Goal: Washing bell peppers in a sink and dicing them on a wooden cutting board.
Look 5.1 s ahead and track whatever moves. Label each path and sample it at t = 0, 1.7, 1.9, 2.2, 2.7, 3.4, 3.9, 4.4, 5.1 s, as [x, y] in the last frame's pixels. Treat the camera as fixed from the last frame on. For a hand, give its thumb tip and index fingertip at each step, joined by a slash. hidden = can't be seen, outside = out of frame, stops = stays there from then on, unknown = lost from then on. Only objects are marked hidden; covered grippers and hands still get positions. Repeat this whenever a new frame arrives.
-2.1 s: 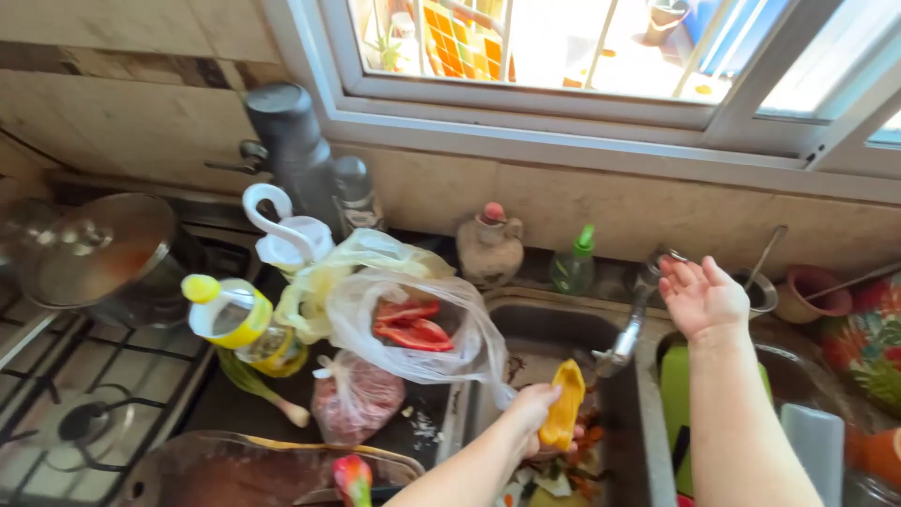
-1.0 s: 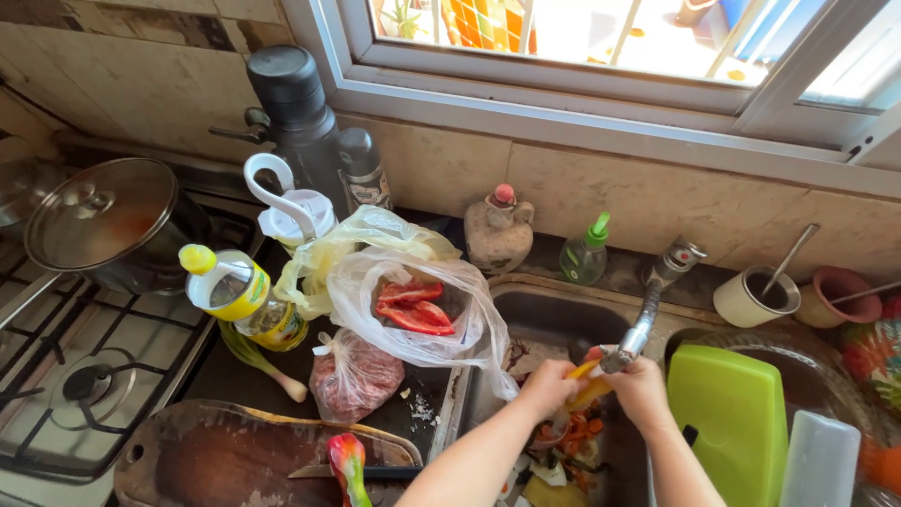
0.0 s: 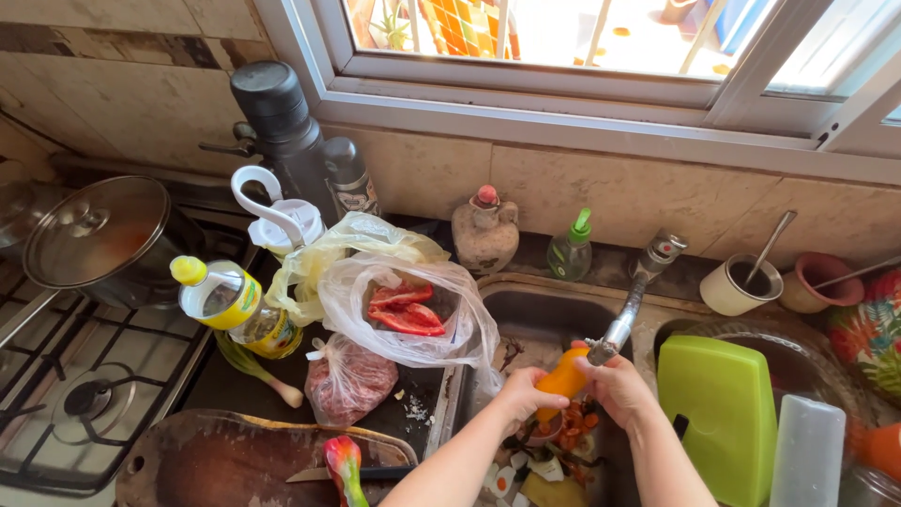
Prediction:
yellow bell pepper piece: [562, 380] hidden hidden [536, 428] [532, 442] [527, 441] [543, 415] [577, 394] [570, 350]
red-green bell pepper piece: [345, 469] [322, 445] [398, 402] [583, 390] [566, 379] [575, 385] [583, 389] [599, 400] [587, 368]
right hand: [577, 361]/[572, 348] [344, 469]/[341, 438] [404, 433]/[404, 401] [574, 389]/[574, 385] [580, 369]/[574, 367] [584, 366]/[580, 369] [595, 368]/[586, 363] [606, 381]/[605, 379] [604, 362]/[594, 354]

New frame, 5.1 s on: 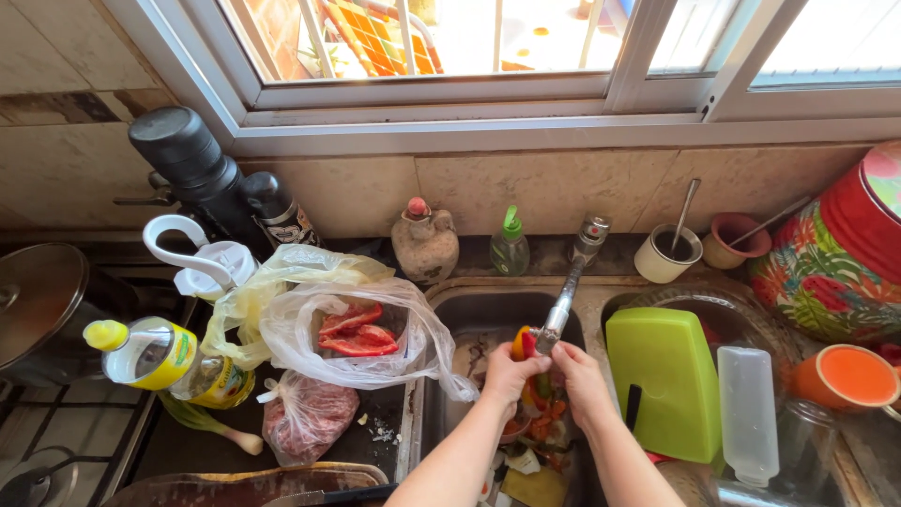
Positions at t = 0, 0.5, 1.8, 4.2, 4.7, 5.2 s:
yellow bell pepper piece: [520, 344] [513, 334] [508, 340] hidden [495, 505] outside
red-green bell pepper piece: [536, 359] [534, 350] [532, 352] hidden hidden outside
red bell pepper piece: [351, 320] [351, 320] [351, 320] [480, 392] [521, 362] [515, 356]
right hand: [553, 349]/[544, 344] [566, 376]/[556, 365] [551, 384]/[555, 363] [497, 397]/[496, 393] [541, 372]/[543, 362] [531, 369]/[531, 362]

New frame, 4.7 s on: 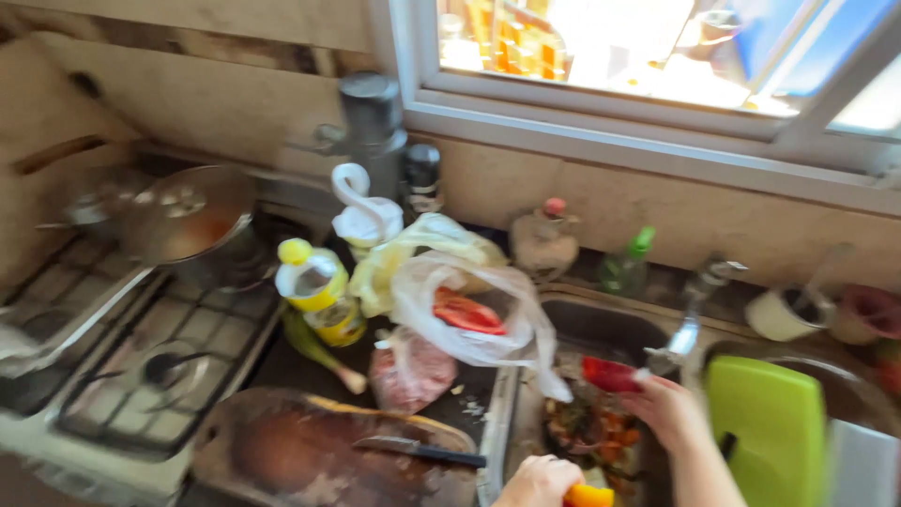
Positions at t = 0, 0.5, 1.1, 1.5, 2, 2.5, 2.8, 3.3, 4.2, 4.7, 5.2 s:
yellow bell pepper piece: [588, 496] [303, 420] stops
red-green bell pepper piece: hidden [340, 433] [318, 451] [317, 452] [302, 452] stops
red bell pepper piece: [612, 375] [614, 367] [629, 370] [636, 367] [647, 375] [638, 368] [639, 363] [658, 448] [393, 471] [378, 484] [366, 482]
black-handled knife: [421, 451] [421, 451] [421, 451] [421, 451] [421, 451] [421, 451] [421, 451] [421, 451] [420, 430] [420, 478] [397, 464]
left hand: [578, 502]/[578, 488] [333, 430]/[330, 428] [309, 464]/[309, 429] [327, 472]/[327, 414] [615, 371]/[632, 391] [642, 377]/[645, 367] [640, 374]/[642, 368] [650, 451]/[634, 448] [396, 478]/[400, 468] [400, 506]/[385, 490] [382, 492]/[381, 476]
right hand: [635, 389]/[638, 380] [633, 382]/[633, 376] [646, 391]/[641, 375] [656, 398]/[648, 382] [668, 406]/[661, 393] [764, 360]/[758, 341] [760, 295]/[770, 264] [733, 306]/[732, 284] [450, 450]/[452, 434] [458, 501]/[440, 481] [437, 493]/[408, 464]

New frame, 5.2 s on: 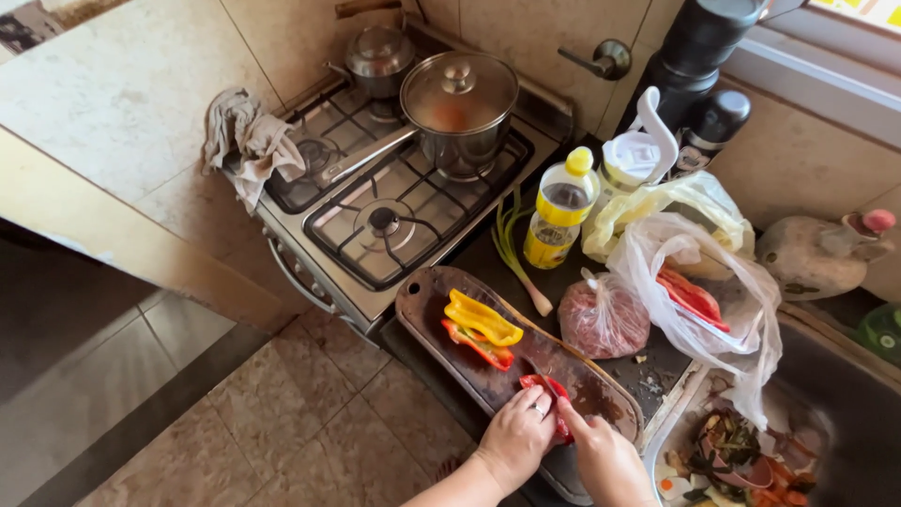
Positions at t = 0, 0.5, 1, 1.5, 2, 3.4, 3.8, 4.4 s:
black-handled knife: [555, 399] [558, 395] [564, 409] [575, 422] [553, 397] [562, 420] [566, 424] [553, 413]
left hand: [558, 418]/[558, 403] [566, 436]/[557, 404] [565, 433]/[558, 406] [560, 440]/[551, 404] [569, 429]/[551, 405] [556, 427]/[542, 412] [556, 429]/[543, 418] [542, 416]/[539, 416]
right hand: [583, 442]/[562, 404] [606, 458]/[576, 416] [605, 468]/[573, 424] [630, 493]/[591, 441] [587, 455]/[559, 412] [620, 495]/[578, 438] [622, 498]/[583, 444] [598, 486]/[563, 432]

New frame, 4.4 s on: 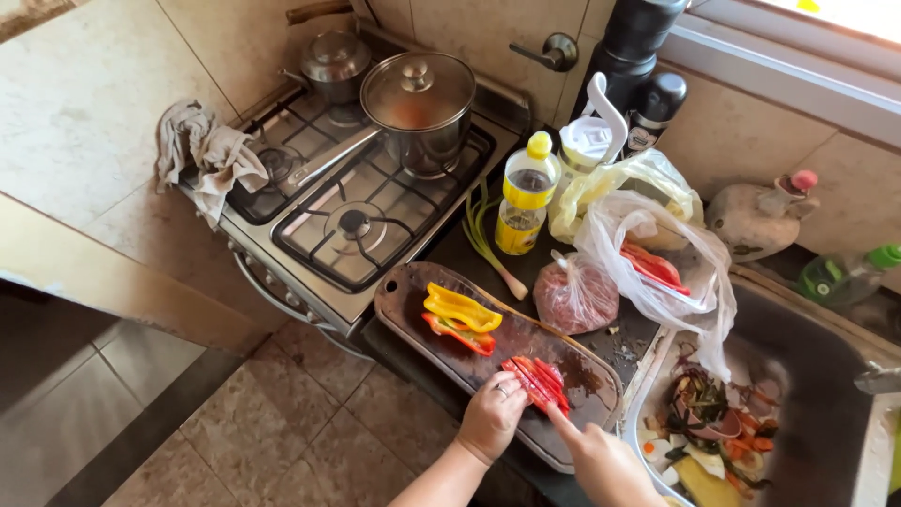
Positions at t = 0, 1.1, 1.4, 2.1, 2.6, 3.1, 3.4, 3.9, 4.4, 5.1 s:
red bell pepper piece: [538, 383] [543, 383] [543, 388] [557, 391] stops
black-handled knife: [538, 390] [537, 386] [563, 432] [565, 409] [570, 390] [558, 396] [559, 405] [556, 382] [551, 399] [553, 384]
left hand: [528, 391]/[525, 392] [534, 391]/[529, 393] [529, 390]/[524, 395] [547, 399]/[554, 363] [539, 392]/[551, 366] [542, 391]/[550, 364] [548, 400]/[552, 362] [547, 397]/[550, 363] [539, 404]/[547, 364] [534, 407]/[540, 373]
right hand: [586, 453]/[549, 407] [579, 452]/[548, 403] outside/[582, 451] [581, 497]/[573, 440] [559, 478]/[566, 422] [550, 479]/[556, 422] [544, 489]/[556, 432] [543, 460]/[553, 409] [536, 478]/[546, 423] [538, 464]/[548, 410]

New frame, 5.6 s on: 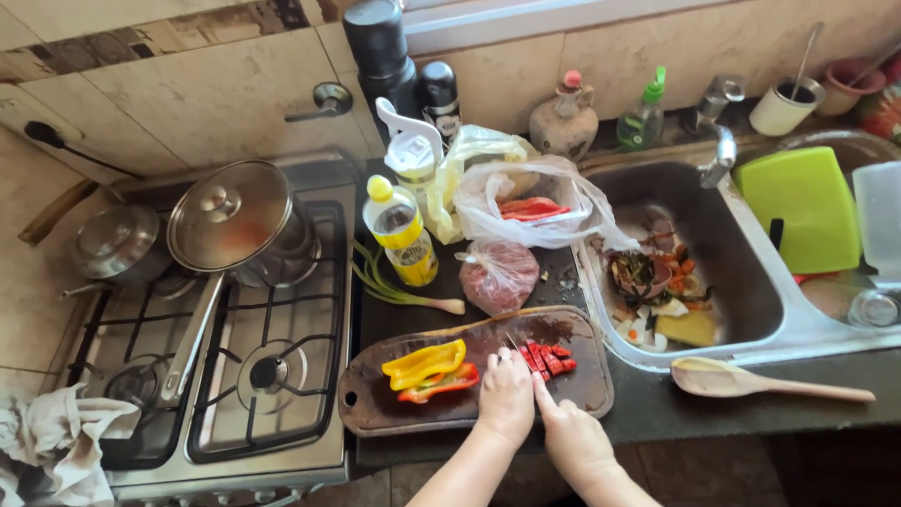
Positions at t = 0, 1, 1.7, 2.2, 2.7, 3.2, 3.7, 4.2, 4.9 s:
yellow bell pepper piece: [424, 363] [424, 363] [424, 363] [424, 363] [424, 363] [424, 363] [424, 363] [424, 363] [410, 376]
black-handled knife: [522, 355] [517, 362] [524, 371] [518, 377] [518, 385] [515, 383] [497, 374] [517, 373] [509, 373]
left hand: [521, 370]/[514, 357] [521, 378]/[511, 365] [525, 396]/[504, 363] [514, 384]/[504, 374] [498, 384]/[500, 384] [508, 391]/[498, 385] [500, 390]/[497, 395] [489, 385]/[490, 381] [365, 365]/[375, 355]
right hand: [560, 423]/[537, 377] [556, 428]/[533, 383] [572, 448]/[540, 396] [562, 449]/[533, 399] [565, 456]/[533, 406] [563, 453]/[531, 403] [549, 447]/[518, 396] [560, 434]/[530, 390] [537, 418]/[528, 384]

